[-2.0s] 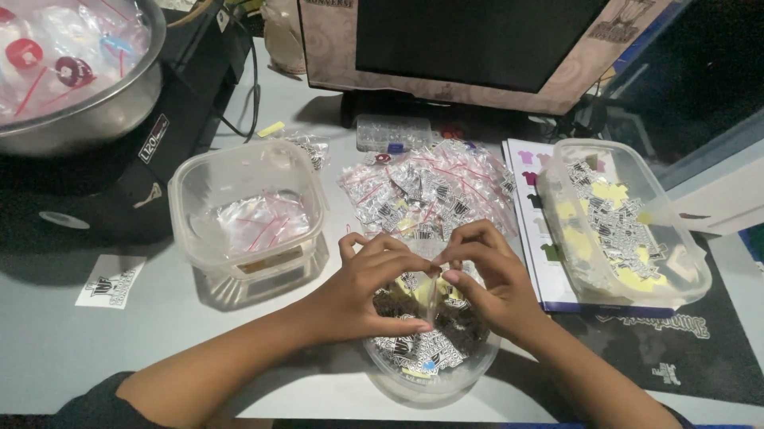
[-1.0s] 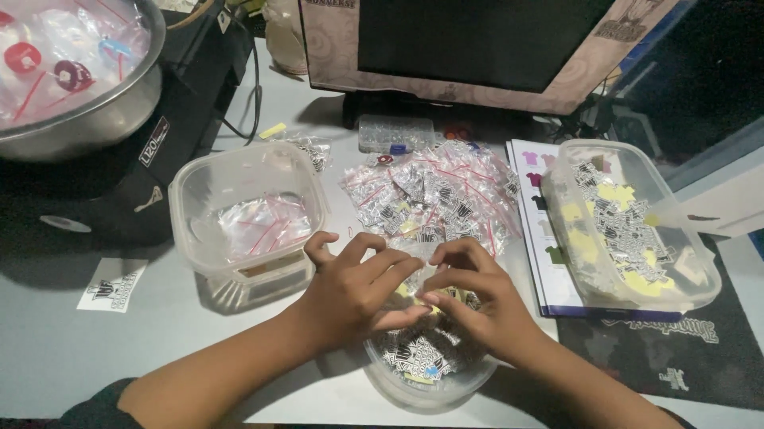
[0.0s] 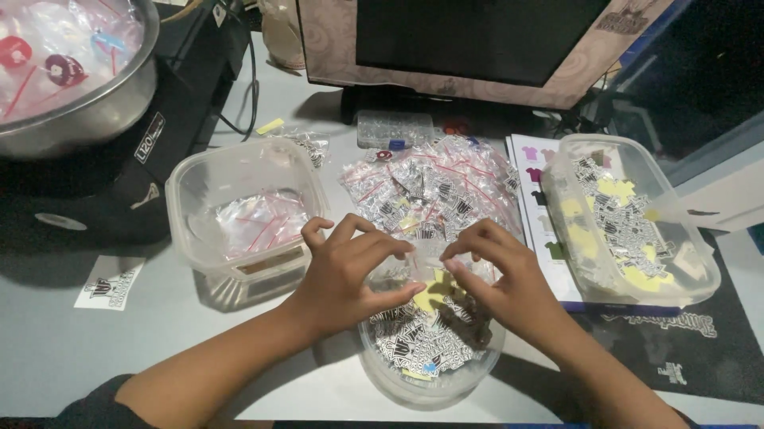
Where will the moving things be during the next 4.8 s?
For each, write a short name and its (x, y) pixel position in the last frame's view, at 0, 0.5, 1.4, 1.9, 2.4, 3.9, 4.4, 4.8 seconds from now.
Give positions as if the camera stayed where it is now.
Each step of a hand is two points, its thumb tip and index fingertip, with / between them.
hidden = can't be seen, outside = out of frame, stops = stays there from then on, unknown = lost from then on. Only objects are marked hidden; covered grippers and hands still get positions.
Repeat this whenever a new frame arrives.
small clear zip bag with red seal: (402, 269) (402, 267) (403, 258) (404, 258) (412, 263) (426, 282) stops
black-and-white patterned shirt-shaped tag: hidden hidden (441, 246) (437, 256) (434, 262) (450, 269) stops
left hand: (417, 285)/(408, 253) (418, 285)/(411, 248) (417, 280)/(411, 240) (417, 272)/(411, 233) (420, 281)/(418, 242) (435, 300)/(426, 261) (434, 293)/(424, 258) (437, 301)/(429, 266)
right hand: (446, 266)/(443, 256) (425, 320)/(425, 309) (444, 259)/(457, 244) (443, 267)/(446, 248) (437, 261)/(433, 241) (436, 276)/(429, 275) (432, 276)/(429, 274) (432, 277)/(425, 280)

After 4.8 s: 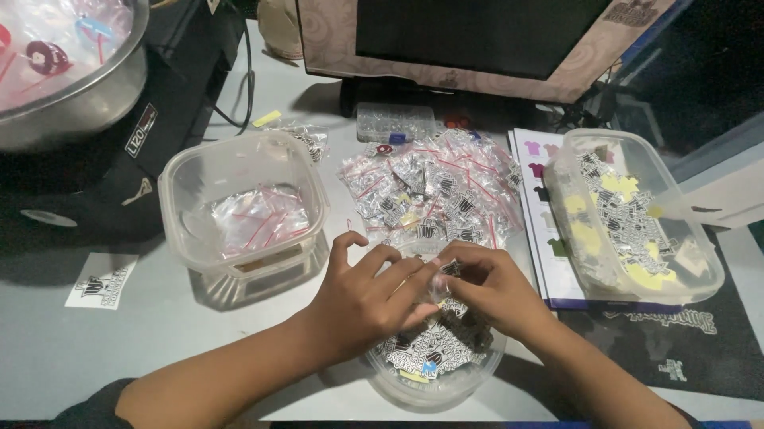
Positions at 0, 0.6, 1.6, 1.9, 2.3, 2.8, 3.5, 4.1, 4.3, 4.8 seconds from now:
small clear zip bag with red seal: (427, 286) (407, 269) (423, 298) (422, 312) (422, 289) (413, 272) stops
black-and-white patterned shirt-shaped tag: (450, 271) (475, 283) (482, 287) (485, 292) (486, 290) (487, 258) (473, 260) (442, 262) (426, 262) (418, 267)
left hand: (440, 302)/(432, 266) (426, 294)/(417, 238) (421, 294)/(419, 282) (421, 301)/(416, 299) (429, 307)/(431, 240) (419, 297)/(427, 251) (426, 296)/(421, 254) (429, 293)/(420, 256) (426, 288)/(420, 247) (421, 283)/(422, 246)
right hand: (435, 277)/(427, 279) (447, 281)/(424, 274) (436, 289)/(431, 284) (435, 303)/(430, 297) (435, 293)/(427, 281) (460, 264)/(467, 239) (451, 262)/(463, 248) (440, 267)/(454, 258) (441, 268)/(449, 254) (440, 267)/(439, 262)

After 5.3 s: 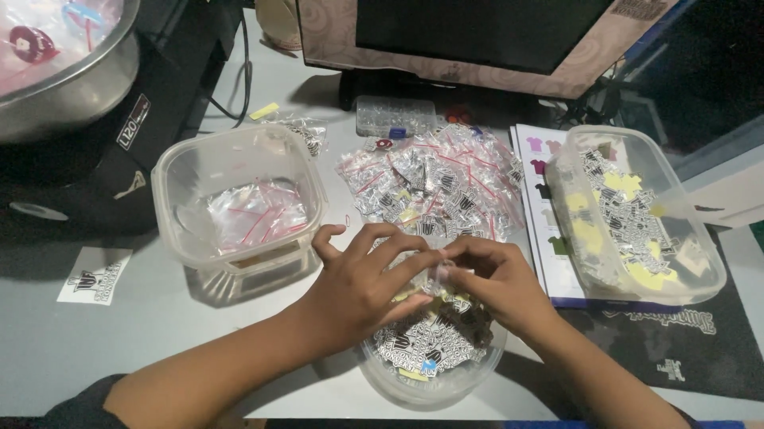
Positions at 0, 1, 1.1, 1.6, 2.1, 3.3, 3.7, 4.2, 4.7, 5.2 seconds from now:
small clear zip bag with red seal: (432, 279) (428, 293) (427, 293) (433, 291) (431, 296) (441, 276) (435, 275) stops
left hand: (433, 295)/(435, 257) (424, 289)/(421, 282) (425, 289)/(422, 283) (428, 279)/(427, 272) (429, 286)/(428, 278) (438, 268)/(442, 251) (421, 263)/(420, 257) (426, 269)/(425, 261) (419, 258)/(427, 248) (424, 264)/(431, 251)
right hand: (437, 272)/(436, 267) (430, 286)/(428, 285) (427, 293)/(431, 286) (426, 292)/(427, 271) (430, 298)/(433, 279) (446, 273)/(453, 255) (446, 269)/(441, 266) (440, 278)/(434, 266) (440, 282)/(434, 266) (439, 284)/(436, 266)

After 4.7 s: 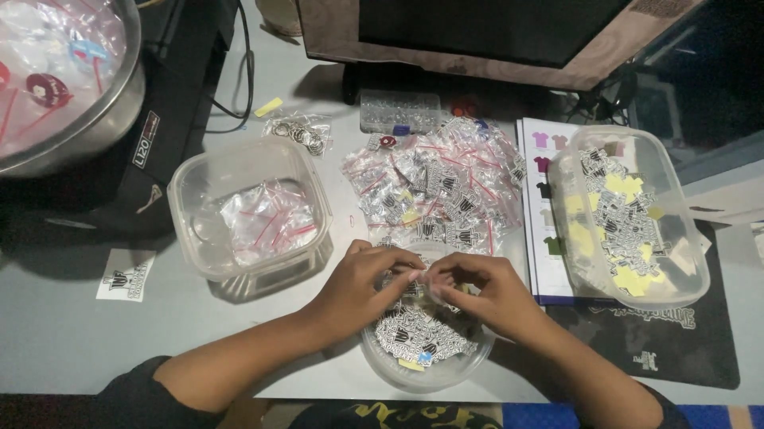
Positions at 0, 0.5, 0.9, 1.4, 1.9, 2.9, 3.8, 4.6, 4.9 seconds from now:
small clear zip bag with red seal: (426, 290) (426, 290) (429, 286) (427, 276) (424, 287) (404, 279) (407, 282) (413, 278) (416, 276)
black-and-white patterned shirt-shaped tag: hidden hidden hidden (421, 274) (413, 277) (396, 283) (397, 285) hidden hidden
left hand: (415, 276)/(422, 265) (419, 282)/(426, 268) (417, 279)/(423, 264) (408, 271)/(415, 251) (431, 303)/(430, 263) (424, 299)/(422, 259) (422, 302)/(420, 256) (427, 294)/(423, 257) (427, 292)/(420, 253)
right hand: (434, 293)/(429, 277) (433, 294)/(431, 276) (440, 286)/(437, 274) (446, 271)/(439, 261) (436, 286)/(430, 267) (424, 305)/(420, 304) (449, 268)/(444, 262) (441, 280)/(448, 272) (439, 281)/(447, 275)

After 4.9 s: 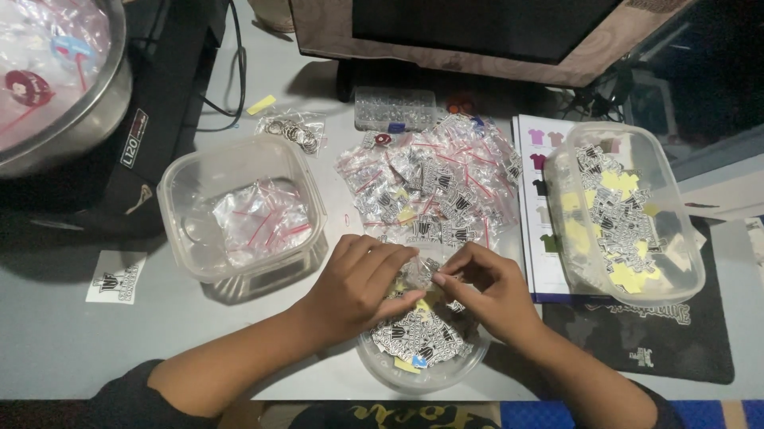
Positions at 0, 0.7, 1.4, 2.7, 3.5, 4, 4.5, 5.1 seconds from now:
small clear zip bag with red seal: (412, 275) (420, 282) (426, 291) (421, 292) (425, 299) (426, 279) stops
black-and-white patterned shirt-shaped tag: (419, 273) (421, 280) hidden (418, 292) (423, 299) (423, 280) stops
left hand: (423, 291)/(416, 251) (428, 295)/(421, 259) (435, 307)/(430, 271) (418, 296)/(422, 277) (416, 294)/(416, 289) (403, 283)/(416, 253) (405, 287)/(418, 252) (404, 280)/(414, 254)
right hand: (436, 280)/(443, 273) (428, 283)/(432, 274) (422, 289)/(427, 276) (430, 292)/(445, 283) (426, 300)/(432, 288) (444, 287)/(449, 276) (444, 283)/(437, 272) (446, 276)/(438, 268)

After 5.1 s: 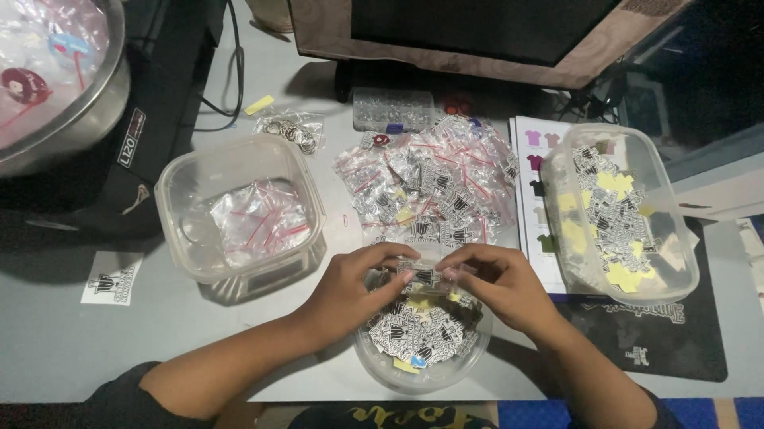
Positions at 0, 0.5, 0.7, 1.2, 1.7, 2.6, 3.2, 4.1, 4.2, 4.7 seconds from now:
small clear zip bag with red seal: (426, 278) (431, 295) (419, 290) (400, 269) (402, 266) (406, 272) (419, 280) (435, 293) (437, 293) (427, 295)
black-and-white patterned shirt-shaped tag: (424, 278) (416, 287) (413, 290) (397, 269) (397, 266) hidden hidden hidden hidden hidden
black-and-white patterned shirt-shaped tag: hidden hidden hidden hidden (450, 250) (420, 267) (420, 279) (434, 293) (436, 293) (424, 294)
left hand: (404, 280)/(413, 255) (434, 312)/(431, 275) (427, 303)/(423, 269) (409, 282)/(411, 246) (411, 280)/(414, 244) (420, 293)/(414, 250) (420, 292)/(419, 259) (429, 310)/(437, 275) (431, 313)/(437, 278) (414, 285)/(418, 268)
right hand: (445, 276)/(437, 268) (431, 294)/(436, 281) (439, 279)/(430, 270) (423, 301)/(423, 288) (456, 261)/(470, 251) (435, 276)/(435, 274) (436, 285)/(436, 282) (430, 293)/(442, 287) (423, 298)/(444, 291) (427, 288)/(457, 293)

